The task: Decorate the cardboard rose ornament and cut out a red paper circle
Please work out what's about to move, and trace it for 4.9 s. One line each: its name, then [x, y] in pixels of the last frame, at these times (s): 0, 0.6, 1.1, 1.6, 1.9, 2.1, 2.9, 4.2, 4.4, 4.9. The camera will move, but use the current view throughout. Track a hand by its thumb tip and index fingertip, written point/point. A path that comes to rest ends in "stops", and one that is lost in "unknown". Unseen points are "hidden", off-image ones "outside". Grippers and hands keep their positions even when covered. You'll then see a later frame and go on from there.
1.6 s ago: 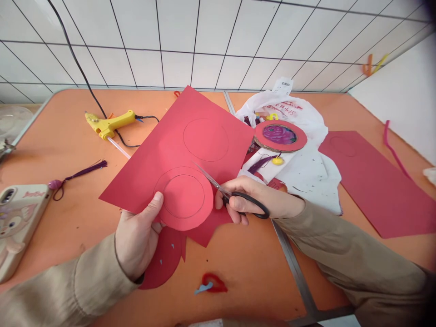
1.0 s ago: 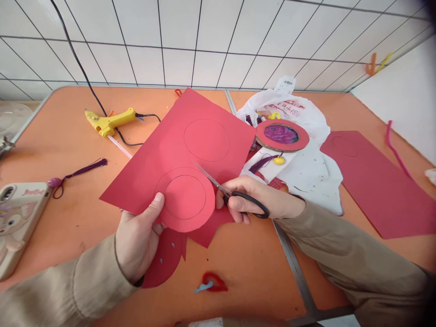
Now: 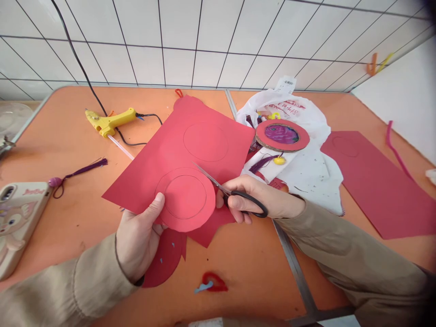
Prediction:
red paper sheet with traced circles: [185, 166] [185, 167] [184, 168] [184, 168] [184, 168] [185, 168] [183, 170] [182, 171] [182, 172] [184, 175]
black-handled scissors: [233, 194] [233, 193] [234, 194] [234, 193] [235, 193] [235, 193] [236, 192] [241, 193] [242, 193] [245, 196]
left hand: [171, 193]/[157, 173] [171, 192]/[157, 175] [171, 193]/[157, 176] [170, 192]/[158, 176] [167, 188]/[158, 176] [166, 188]/[158, 176] [164, 188]/[158, 176] [166, 188]/[163, 183] [166, 187]/[163, 183] [166, 187]/[161, 172]
right hand: [224, 204]/[227, 210] [223, 203]/[228, 210] [226, 202]/[228, 209] [227, 201]/[229, 209] [228, 201]/[229, 208] [229, 202]/[229, 208] [230, 205]/[232, 208] [236, 210]/[240, 208] [238, 211]/[240, 208] [246, 220]/[238, 209]

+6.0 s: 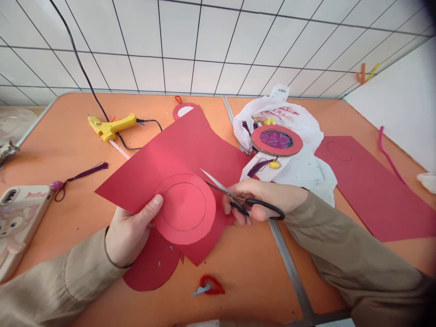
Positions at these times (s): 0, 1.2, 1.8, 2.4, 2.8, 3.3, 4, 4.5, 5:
black-handled scissors: [243, 203] [236, 202] stops
left hand: [161, 190]/[152, 169] [162, 197]/[150, 172] [164, 198]/[149, 173] [163, 196]/[152, 174] [163, 199]/[153, 178] [163, 199]/[152, 175] [170, 208]/[151, 177] [170, 209]/[153, 178] [170, 209]/[155, 179]
right hand: [252, 226]/[230, 214] [238, 223]/[227, 215] [237, 222]/[226, 215] [235, 223]/[228, 215] [233, 224]/[225, 214] [229, 225]/[226, 216] [233, 224]/[225, 214] [236, 223]/[227, 215] [235, 227]/[228, 215]

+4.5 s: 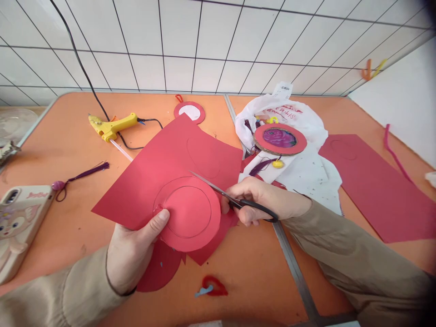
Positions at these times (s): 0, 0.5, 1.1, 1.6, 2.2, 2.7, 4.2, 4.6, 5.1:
red paper sheet with traced circles: [179, 180] [180, 180] [180, 181] [180, 182] [179, 183] [180, 184] [185, 195] stops
black-handled scissors: [237, 203] [237, 201] [239, 202] [240, 203] [241, 203] [243, 203] [245, 210] stops
left hand: [172, 210]/[154, 178] [172, 209]/[156, 179] [172, 209]/[157, 177] [169, 203]/[157, 176] [169, 202]/[155, 173] [164, 202]/[148, 170] [162, 201]/[163, 187] stops
right hand: [240, 224]/[230, 215] [239, 228]/[231, 216] [244, 231]/[234, 216] [248, 226]/[238, 217] [248, 228]/[239, 217] [249, 230]/[242, 218] [252, 243]/[239, 224] stops

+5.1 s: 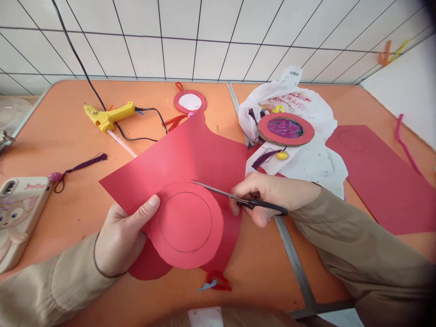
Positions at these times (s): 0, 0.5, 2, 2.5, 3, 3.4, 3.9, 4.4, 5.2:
red paper sheet with traced circles: [184, 186] [184, 185] [183, 187] [182, 188] [183, 187] [182, 186] [182, 185] [174, 187] [172, 183]
black-handled scissors: [246, 201] [244, 201] [244, 200] [245, 201] [245, 201] [244, 201] [245, 201] [243, 199] [235, 194]
left hand: [159, 191]/[159, 176] [158, 191]/[160, 180] [158, 190]/[160, 182] [159, 190]/[161, 185] [160, 189]/[162, 182] [160, 189]/[162, 180] [161, 188]/[163, 181] [151, 176]/[152, 173] [144, 175]/[147, 169]
right hand: [253, 235]/[239, 214] [252, 234]/[239, 214] [250, 233]/[241, 214] [252, 233]/[244, 215] [252, 231]/[242, 215] [247, 231]/[241, 215] [247, 232]/[239, 215] [248, 230]/[235, 210] [235, 222]/[227, 204]

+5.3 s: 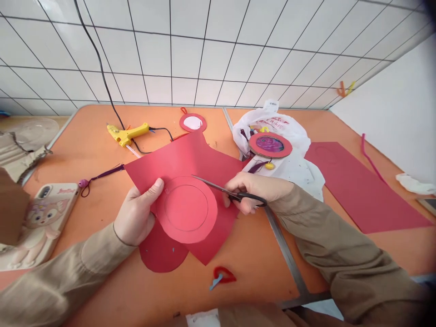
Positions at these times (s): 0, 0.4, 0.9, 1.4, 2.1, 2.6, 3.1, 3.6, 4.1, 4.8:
red paper sheet with traced circles: [187, 184] [187, 184] [186, 185] [186, 187] [186, 188] [187, 190] [187, 190] [187, 191] [187, 193] [188, 195]
left hand: [170, 179]/[167, 174] [169, 177]/[168, 174] [167, 179]/[167, 174] [166, 178]/[168, 173] [168, 179]/[169, 177] [171, 181]/[171, 177] [171, 181]/[172, 176] [172, 182]/[172, 177] [173, 183]/[173, 179] [173, 183]/[172, 181]
right hand: [238, 216]/[229, 206] [242, 220]/[232, 208] [249, 216]/[233, 209] [249, 214]/[234, 209] [250, 214]/[236, 209] [245, 224]/[236, 212] [245, 221]/[237, 211] [250, 219]/[237, 212] [249, 225]/[236, 213] [243, 220]/[239, 215]

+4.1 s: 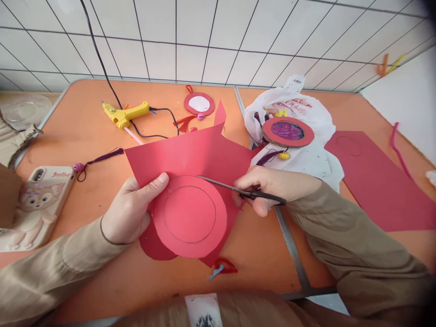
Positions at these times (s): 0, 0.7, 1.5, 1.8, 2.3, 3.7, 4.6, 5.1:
red paper sheet with traced circles: [189, 183] [190, 185] [190, 190] [190, 190] [190, 191] [191, 192] stops
left hand: [173, 171]/[173, 167] [173, 172]/[172, 169] [178, 175]/[179, 177] [180, 175]/[179, 176] [179, 175]/[180, 177] [181, 177]/[184, 178] [181, 180]/[186, 180] [180, 179]/[183, 181]
right hand: [259, 222]/[242, 206] [252, 215]/[244, 207] [260, 221]/[246, 211] [257, 221]/[247, 210] [257, 221]/[246, 210] [252, 224]/[247, 212] [249, 231]/[249, 209] [252, 230]/[248, 211]

